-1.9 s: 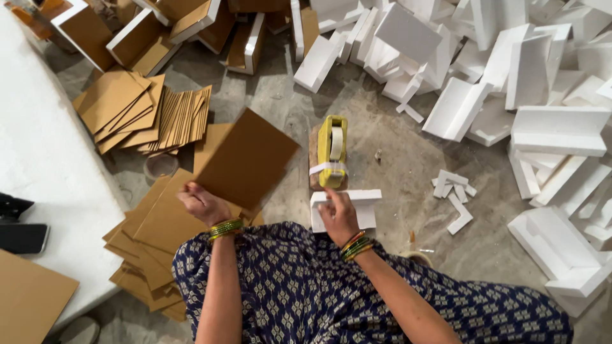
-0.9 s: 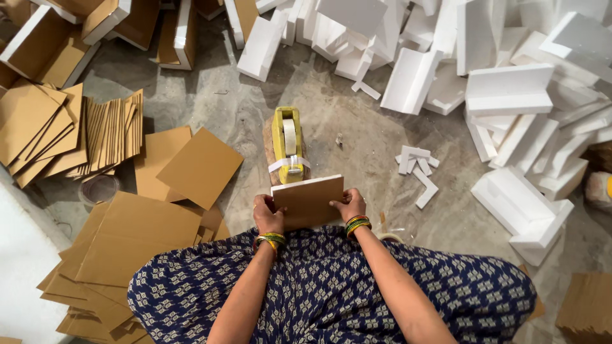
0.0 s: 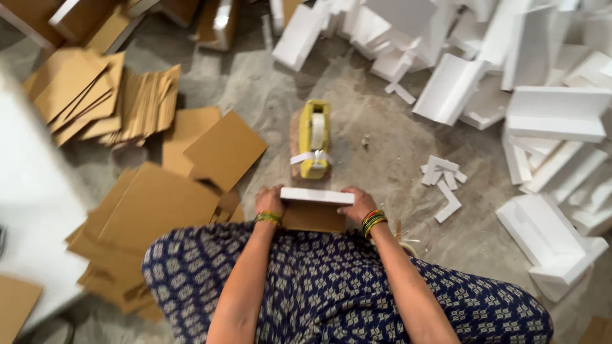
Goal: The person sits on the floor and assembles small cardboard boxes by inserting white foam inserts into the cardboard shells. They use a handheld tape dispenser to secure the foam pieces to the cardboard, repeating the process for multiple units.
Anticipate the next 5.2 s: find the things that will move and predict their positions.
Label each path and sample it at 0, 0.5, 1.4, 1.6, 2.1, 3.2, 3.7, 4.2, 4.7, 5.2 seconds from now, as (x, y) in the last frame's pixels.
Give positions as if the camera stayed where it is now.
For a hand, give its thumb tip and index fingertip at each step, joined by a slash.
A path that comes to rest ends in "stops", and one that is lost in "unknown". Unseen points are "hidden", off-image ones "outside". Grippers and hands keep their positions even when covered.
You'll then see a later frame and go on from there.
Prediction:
white L-shaped foam piece: (317, 199) (314, 198) (331, 182) (313, 193) (285, 208) (281, 218) (296, 208) (301, 197) (286, 203) (289, 203)
small brown cardboard sheet: (314, 217) (313, 214) (332, 196) (315, 210) (285, 228) (277, 243) (295, 231) (302, 214) (285, 222) (288, 224)
large creased brown cardboard sheet: (158, 210) (160, 214) (178, 211) (188, 203) (270, 188) (281, 202) (291, 200) (301, 187) hidden hidden
left hand: (280, 202)/(283, 191) (196, 190)/(181, 172) (159, 193)/(143, 188) (166, 179)/(168, 168) (244, 193)/(248, 169) (251, 230)/(252, 193) (270, 219)/(271, 195) (287, 215)/(261, 209) (304, 206)/(304, 188) (313, 208)/(314, 194)
right hand: (339, 212)/(341, 193) (334, 205)/(336, 190) (351, 196)/(361, 185) (332, 201)/(342, 186) (314, 215)/(320, 196) (309, 220)/(309, 205) (318, 215)/(324, 191) (319, 207)/(325, 189) (308, 207)/(319, 183) (322, 209)/(326, 189)

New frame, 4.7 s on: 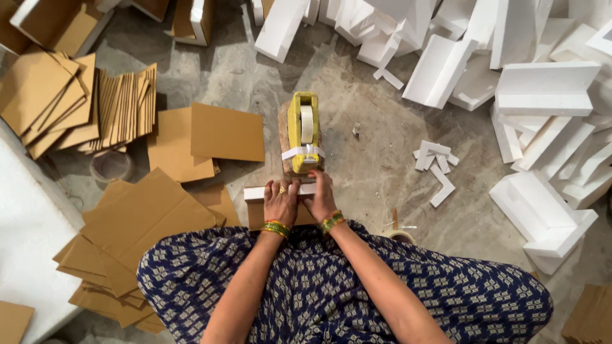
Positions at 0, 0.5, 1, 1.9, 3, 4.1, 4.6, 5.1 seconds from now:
white L-shaped foam piece: (280, 195) (283, 195) (279, 196) (280, 200) (280, 199) (326, 196) (316, 196) (327, 199)
small brown cardboard sheet: (280, 214) (283, 215) (279, 214) (281, 219) (280, 219) (322, 213) (315, 213) (326, 214)
left hand: (298, 197)/(297, 179) (307, 198)/(307, 184) (302, 199)/(302, 186) (309, 207)/(300, 186) (303, 205)/(293, 188) (292, 198)/(295, 186) (293, 202)/(298, 187) (292, 205)/(299, 186)
right hand: (302, 198)/(311, 173) (316, 199)/(319, 179) (313, 160)/(314, 154) (311, 214)/(323, 198) (306, 207)/(308, 189) (350, 168)/(348, 162) (315, 173)/(316, 166) (302, 215)/(301, 212)

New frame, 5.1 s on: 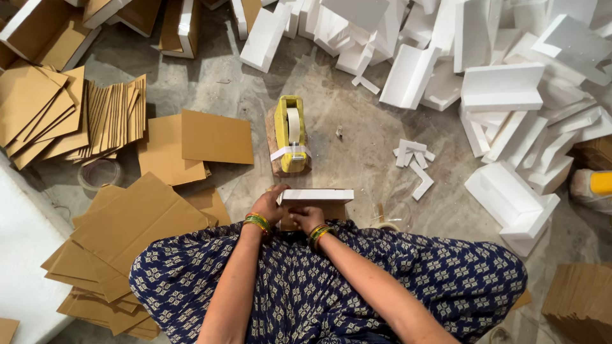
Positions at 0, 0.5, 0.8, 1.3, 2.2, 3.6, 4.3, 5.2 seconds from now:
white L-shaped foam piece: (317, 198) (319, 196) (318, 197) (318, 199) (319, 169) (278, 196) (277, 198) (281, 203)
small brown cardboard sheet: (316, 212) (314, 213) (308, 215) (306, 217) (316, 186) (278, 216) (281, 218) (283, 222)
large creased brown cardboard sheet: hidden hidden hidden hidden (317, 159) (274, 189) hidden hidden
left hand: (283, 204)/(289, 185) (293, 202)/(289, 187) (293, 203)/(289, 187) (296, 205)/(293, 183) (298, 193)/(287, 176) (299, 195)/(296, 180) (301, 200)/(295, 187) (293, 202)/(291, 188)
right hand: (292, 214)/(291, 212) (309, 204)/(309, 201) (294, 175)/(297, 177) (297, 185)/(305, 184) (329, 176)/(335, 161) (304, 206)/(306, 200) (297, 179)/(301, 179) (313, 202)/(308, 190)

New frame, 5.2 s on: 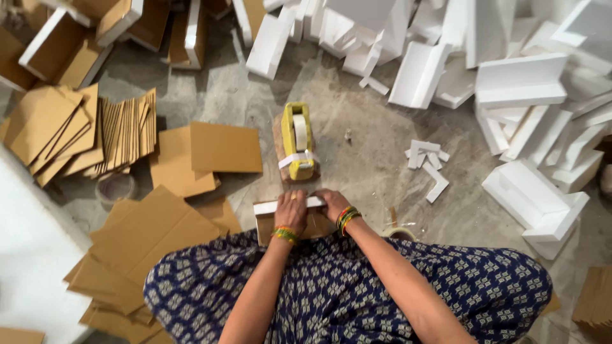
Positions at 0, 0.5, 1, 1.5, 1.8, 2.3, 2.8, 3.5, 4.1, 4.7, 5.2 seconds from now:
white L-shaped foam piece: (289, 206) (318, 193) (321, 196) (330, 196) (329, 199) (330, 196) (331, 197) (330, 205) (332, 204) (329, 184) (339, 222)
small brown cardboard sheet: (292, 226) (318, 210) (319, 214) (330, 211) (332, 213) (329, 214) (322, 216) (319, 224) (321, 222) (330, 197) (339, 225)
left hand: (301, 206)/(299, 192) (296, 198)/(293, 185) (303, 200)/(300, 187) (297, 203)/(299, 187) (297, 206)/(299, 189) (302, 204)/(299, 189) (300, 205)/(297, 192) (311, 213)/(306, 186) (301, 216)/(295, 202) (310, 215)/(291, 171) (299, 212)/(298, 218)
right hand: (321, 204)/(315, 192) (348, 198)/(341, 184) (303, 151)/(305, 150) (303, 222)/(306, 216) (303, 214)/(303, 211) (318, 192)/(321, 189) (299, 180)/(304, 181) (312, 193)/(315, 187) (310, 182)/(314, 184) (354, 189)/(352, 172) (359, 207)/(354, 187)

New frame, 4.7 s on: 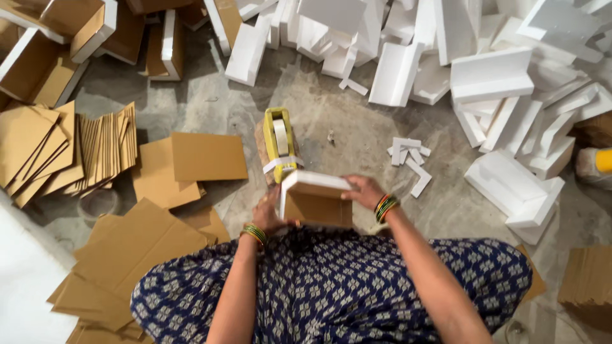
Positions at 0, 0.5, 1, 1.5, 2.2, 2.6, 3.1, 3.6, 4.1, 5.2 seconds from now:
white L-shaped foam piece: (316, 193) (327, 231) hidden hidden hidden hidden hidden hidden hidden hidden
small brown cardboard sheet: (317, 206) (327, 234) hidden hidden hidden hidden hidden hidden hidden hidden
small brown cardboard sheet: (209, 157) (209, 157) (209, 157) (209, 157) (209, 157) (209, 157) (191, 164) (254, 211) (280, 233) (273, 226)
white L-shaped foam piece: hidden hidden hidden hidden (356, 106) (371, 153) (272, 217) (287, 241) (278, 224) (273, 205)
white L-shaped foam piece: hidden hidden hidden hidden (336, 123) (348, 206) stops
white L-shaped foam piece: (395, 75) (395, 75) (395, 75) (395, 75) (394, 101) (393, 114) stops
left hand: (298, 226)/(277, 183) (286, 223)/(286, 230) (272, 238)/(259, 239) (279, 243)/(261, 219) (279, 250)/(254, 222) (276, 217)/(263, 204) (203, 182)/(196, 177) (262, 237)/(255, 231) (257, 234)/(254, 226) (240, 223)/(229, 199)
right hand: (340, 196)/(337, 180) (345, 214)/(339, 195) outside (346, 88)/(368, 66) (368, 137)/(362, 109) (393, 164)/(403, 153) (304, 211)/(303, 197) (297, 220)/(295, 206) (307, 229)/(307, 219) (301, 214)/(311, 193)

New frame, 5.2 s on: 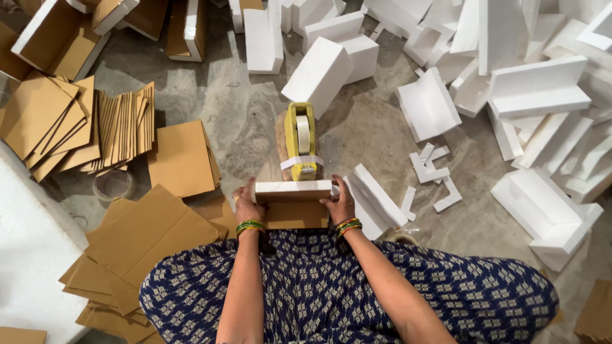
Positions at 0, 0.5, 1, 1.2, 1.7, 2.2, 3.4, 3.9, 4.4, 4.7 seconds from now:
small brown cardboard sheet: (295, 211) (295, 213) (302, 220) (304, 229) (302, 230) (368, 180) (297, 235) (286, 254) (286, 226) (299, 219)
white L-shaped foam piece: (295, 190) (297, 198) (311, 201) (318, 207) (315, 204) (360, 161) (293, 203) (299, 222) (284, 200) (302, 197)
creased brown cardboard sheet: (151, 234) (151, 234) (151, 234) (150, 180) (140, 190) stops
large creased brown cardboard sheet: hidden hidden hidden (125, 266) (137, 257) (212, 196) (301, 178) (313, 199) (291, 190) hidden
left hand: (261, 206)/(251, 181) (272, 207)/(267, 198) (220, 189)/(212, 173) (176, 218)/(151, 200) (115, 257)/(94, 265) (164, 205)/(164, 200) (298, 231)/(284, 216) (288, 236)/(278, 223) (286, 220)/(276, 216) (289, 211)/(278, 218)
right hand: (322, 201)/(334, 181) (325, 204)/(327, 187) (324, 207)/(323, 196) (325, 212)/(322, 199) (327, 212)/(326, 197) (365, 179)/(374, 170) (317, 225)/(329, 211) (342, 197)/(342, 176) (309, 218)/(312, 193) (319, 205)/(308, 187)

